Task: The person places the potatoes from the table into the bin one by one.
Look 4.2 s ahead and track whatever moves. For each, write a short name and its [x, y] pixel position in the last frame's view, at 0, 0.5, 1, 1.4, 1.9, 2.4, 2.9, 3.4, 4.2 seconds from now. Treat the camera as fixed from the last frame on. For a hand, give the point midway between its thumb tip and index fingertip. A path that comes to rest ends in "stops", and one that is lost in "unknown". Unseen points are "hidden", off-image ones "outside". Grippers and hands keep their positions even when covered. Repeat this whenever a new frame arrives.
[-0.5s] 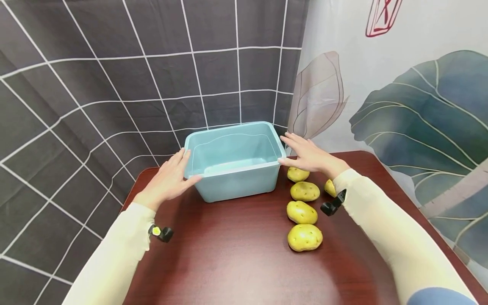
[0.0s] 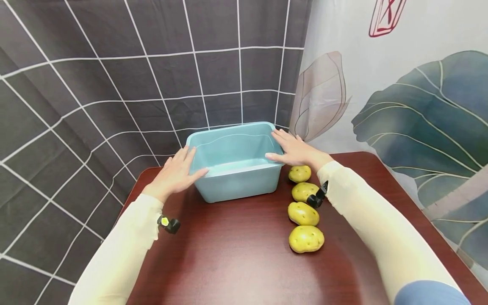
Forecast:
light blue plastic bin: [235, 162] [235, 162] [234, 163] [234, 163] [231, 168] [231, 173] [230, 181] [229, 190] [229, 203]

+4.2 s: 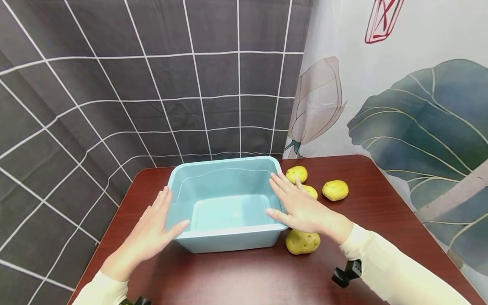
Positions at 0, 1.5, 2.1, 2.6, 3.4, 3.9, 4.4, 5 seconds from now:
light blue plastic bin: [226, 204] [227, 215] stops
left hand: [181, 207] [178, 208] [189, 179] [196, 180] unknown

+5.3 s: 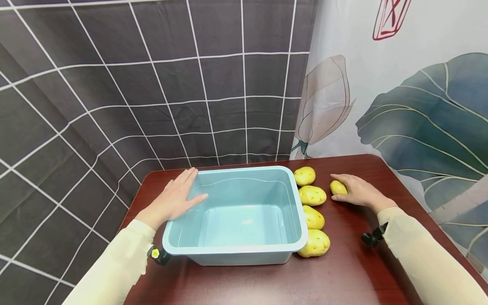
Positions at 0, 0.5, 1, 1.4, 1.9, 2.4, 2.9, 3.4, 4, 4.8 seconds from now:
yellow potato: [340, 189] [340, 186] [340, 184] [341, 180] [334, 174] [323, 171] [305, 170] [281, 169] [248, 172] [224, 187]
right hand: [337, 187] [335, 185] [337, 184] [338, 179] [329, 172] [317, 171] [299, 171] [274, 170] [242, 176] [220, 193]

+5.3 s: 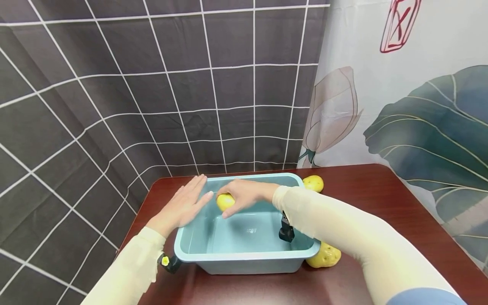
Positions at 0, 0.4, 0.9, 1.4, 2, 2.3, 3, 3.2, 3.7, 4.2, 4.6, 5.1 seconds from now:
yellow potato: [226, 202] [222, 211] [226, 218] [234, 224] [234, 233] stops
right hand: [221, 209] [218, 220] [222, 227] [228, 232] [225, 229] [224, 226] [221, 217] [221, 211] [226, 198] [236, 199] [256, 187] [282, 172]

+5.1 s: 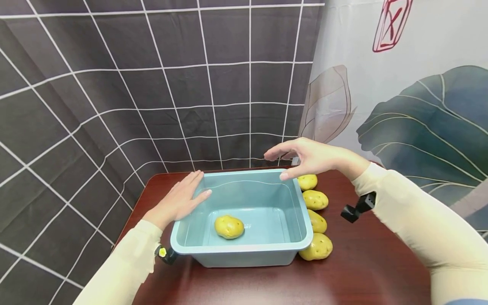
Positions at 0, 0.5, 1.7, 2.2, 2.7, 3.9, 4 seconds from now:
yellow potato: [315, 200] [315, 200] [315, 200] [315, 200] [316, 200] [329, 201] [330, 201]
right hand: [276, 168] [295, 167] [313, 175] [317, 186] [318, 196] [332, 200] [333, 201]

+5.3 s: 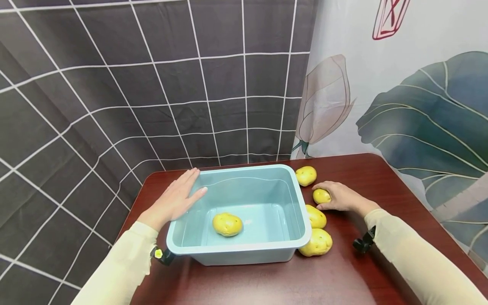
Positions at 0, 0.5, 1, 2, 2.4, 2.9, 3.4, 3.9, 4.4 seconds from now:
yellow potato: [323, 197] [323, 196] [326, 191] [328, 179] [327, 177] [319, 175] [307, 174] [286, 174] [269, 175]
right hand: [319, 199] [319, 198] [323, 193] [323, 182] [321, 179] [313, 178] [300, 178] [280, 179] [263, 181]

